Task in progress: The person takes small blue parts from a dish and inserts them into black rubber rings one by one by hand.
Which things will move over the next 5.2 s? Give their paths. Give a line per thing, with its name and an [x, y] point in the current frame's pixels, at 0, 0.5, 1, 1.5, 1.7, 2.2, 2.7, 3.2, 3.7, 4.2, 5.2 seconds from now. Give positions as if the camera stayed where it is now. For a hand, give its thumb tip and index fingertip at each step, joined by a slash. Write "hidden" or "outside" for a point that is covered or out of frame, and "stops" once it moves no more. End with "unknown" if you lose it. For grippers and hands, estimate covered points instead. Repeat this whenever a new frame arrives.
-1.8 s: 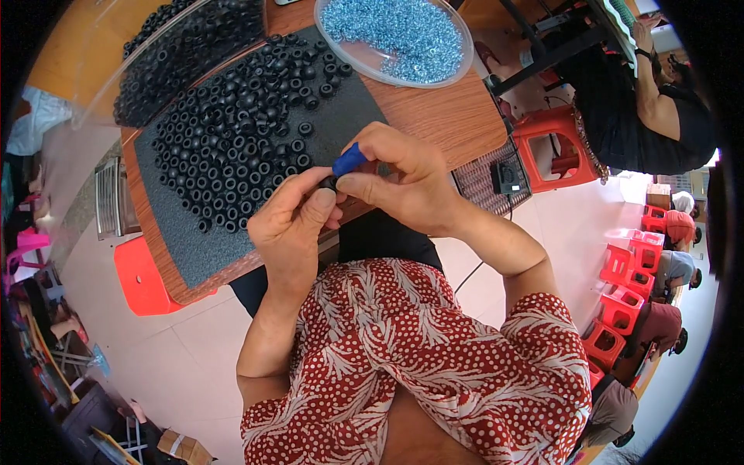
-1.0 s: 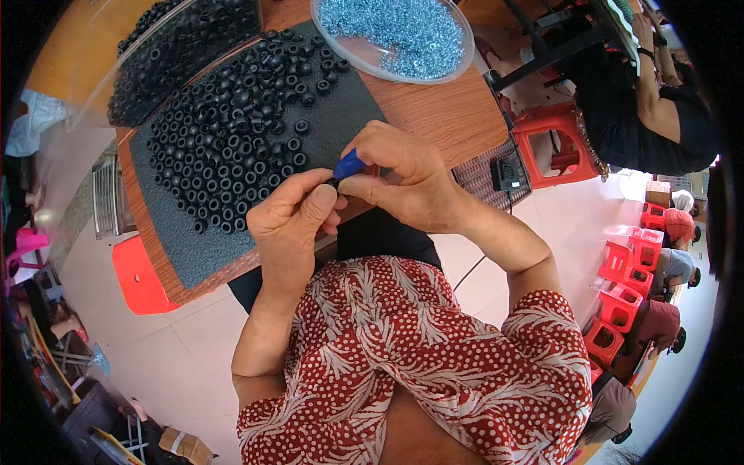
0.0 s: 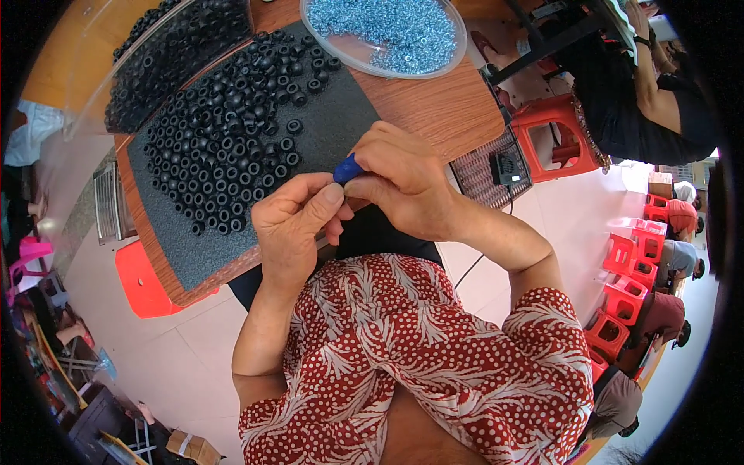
black rubber ring: [294, 126] [294, 126] [294, 126] [294, 126] [294, 126] [294, 126] [294, 126] [294, 126] [310, 136] [326, 146] [329, 174]
left hand: [334, 187]/[341, 182] [322, 174]/[334, 176] [321, 169]/[334, 172] [315, 172]/[333, 175] [318, 183]/[339, 188] [324, 177]/[345, 189] [310, 186]/[333, 186] [339, 195]/[348, 185] [339, 194]/[347, 184] [309, 174]/[317, 164] [324, 177]/[325, 164]
right hand: [355, 186]/[366, 174] [346, 200]/[351, 165] [335, 203]/[346, 178] [334, 199]/[351, 182] [339, 199]/[356, 182] [345, 204]/[358, 189] [333, 147]/[359, 135] outside [313, 136]/[310, 121] [337, 160]/[339, 132] [388, 58]/[387, 53]

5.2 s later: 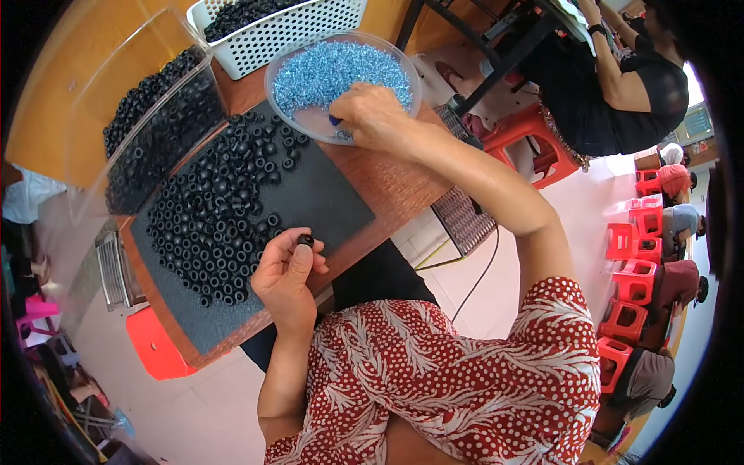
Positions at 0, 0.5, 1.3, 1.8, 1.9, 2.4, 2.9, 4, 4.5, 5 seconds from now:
black rubber ring: [305, 242] [308, 243] [309, 242] [308, 241] [307, 241] [299, 240] [300, 246] [291, 259] [290, 257] [289, 252]
right hand: [347, 121]/[346, 117] [347, 112]/[345, 107] [345, 118]/[346, 112] [347, 118]/[347, 112] [346, 120]/[345, 113] [335, 126]/[339, 113] [317, 241]/[323, 229] [278, 191]/[264, 189] [284, 199]/[278, 193] [295, 197]/[294, 186]

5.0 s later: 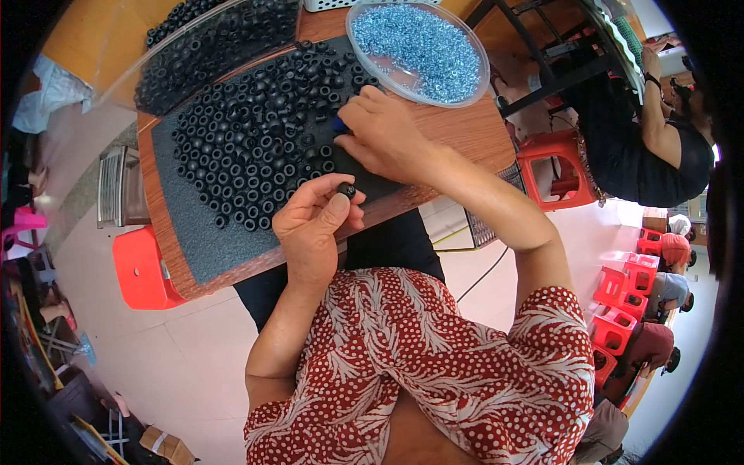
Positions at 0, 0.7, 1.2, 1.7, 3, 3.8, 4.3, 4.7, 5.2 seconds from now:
black rubber ring: [344, 188] [342, 181] [350, 179] [349, 178] [354, 175] [357, 181] [358, 190] [358, 182] [359, 173]
right hand: [346, 140]/[350, 128] [363, 167]/[359, 153] [368, 171]/[366, 158] [368, 179]/[371, 160] [377, 174]/[377, 161] [378, 185]/[381, 168] [377, 185]/[375, 168] [377, 189]/[373, 169] [359, 203]/[369, 161]

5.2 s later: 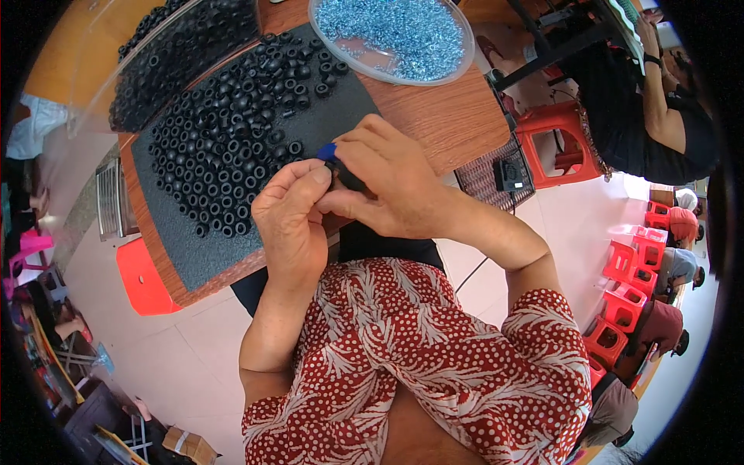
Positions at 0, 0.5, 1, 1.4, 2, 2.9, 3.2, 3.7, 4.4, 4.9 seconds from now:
black rubber ring: [331, 169] [332, 176] [336, 183] [336, 184] [337, 186] hidden hidden hidden hidden hidden
black rubber ring: [322, 90] [322, 90] [322, 90] [322, 90] [322, 90] [322, 90] [322, 90] hidden hidden [332, 169]
left hand: [316, 169]/[325, 166] [311, 165]/[330, 166] [323, 179]/[341, 181] [325, 177]/[335, 172] [325, 186]/[343, 186] [339, 184]/[346, 169] [338, 183]/[347, 171] [343, 190]/[350, 180] [321, 164]/[325, 151] [336, 175]/[325, 152]
right hand: [335, 200]/[340, 156] [337, 187]/[356, 173] [343, 193]/[361, 183] [339, 198]/[355, 182] [344, 197]/[366, 186] outside outside [325, 116]/[319, 108] [330, 128]/[334, 113] [348, 166]/[347, 147]

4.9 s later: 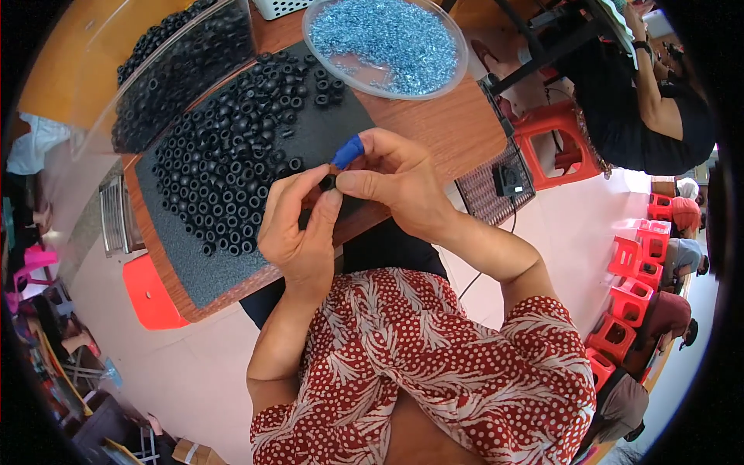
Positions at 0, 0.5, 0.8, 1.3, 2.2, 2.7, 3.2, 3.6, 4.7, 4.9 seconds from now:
black rubber ring: [328, 183] [319, 194] [313, 207] [328, 224] [330, 205] [328, 205] [319, 198] [313, 199] [323, 202] [323, 203]
left hand: [333, 188]/[321, 167] [321, 202]/[322, 185] [308, 207]/[323, 196] [323, 223]/[335, 212] [325, 206]/[335, 193] [323, 206]/[332, 194] [316, 197]/[326, 185] [307, 199]/[317, 187] [316, 202]/[327, 190] [318, 204]/[328, 191]
right hand: [345, 179]/[342, 161] [350, 212]/[342, 194] [378, 114]/[379, 100] [372, 71]/[372, 68] [363, 67]/[364, 59] [368, 70]/[366, 61] [369, 64]/[376, 56] [374, 64]/[371, 59] [378, 60]/[370, 53] [375, 67]/[374, 62]

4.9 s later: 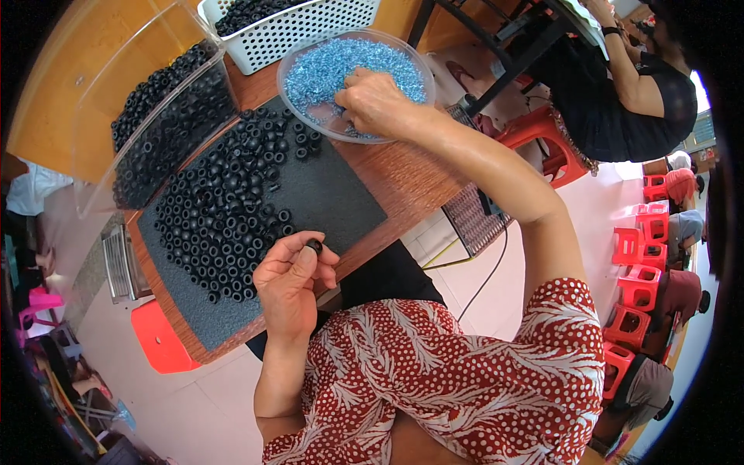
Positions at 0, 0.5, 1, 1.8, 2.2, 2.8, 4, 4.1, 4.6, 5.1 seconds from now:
black rubber ring: [314, 245] [314, 246] [319, 243] [310, 235] [310, 240] [304, 259] [307, 236] [310, 233] [314, 234] [319, 235]
small blue part: hidden hidden hidden [313, 233] [310, 244] [306, 259] hidden hidden hidden hidden
left hand: [309, 246]/[317, 234] [309, 245]/[319, 235] [312, 244]/[322, 233] [307, 239]/[310, 222] [314, 245]/[315, 229] [297, 262]/[306, 245] [303, 239]/[306, 222] [307, 239]/[307, 220] [312, 239]/[310, 222] [318, 239]/[315, 223]
right hand: [351, 109]/[350, 105] [346, 113]/[352, 105] [345, 116]/[349, 111] [328, 232]/[330, 223] [319, 240]/[329, 229] [285, 183]/[280, 178] [322, 233]/[317, 220] [327, 231]/[320, 217] [335, 229]/[329, 215] [339, 230]/[336, 212]

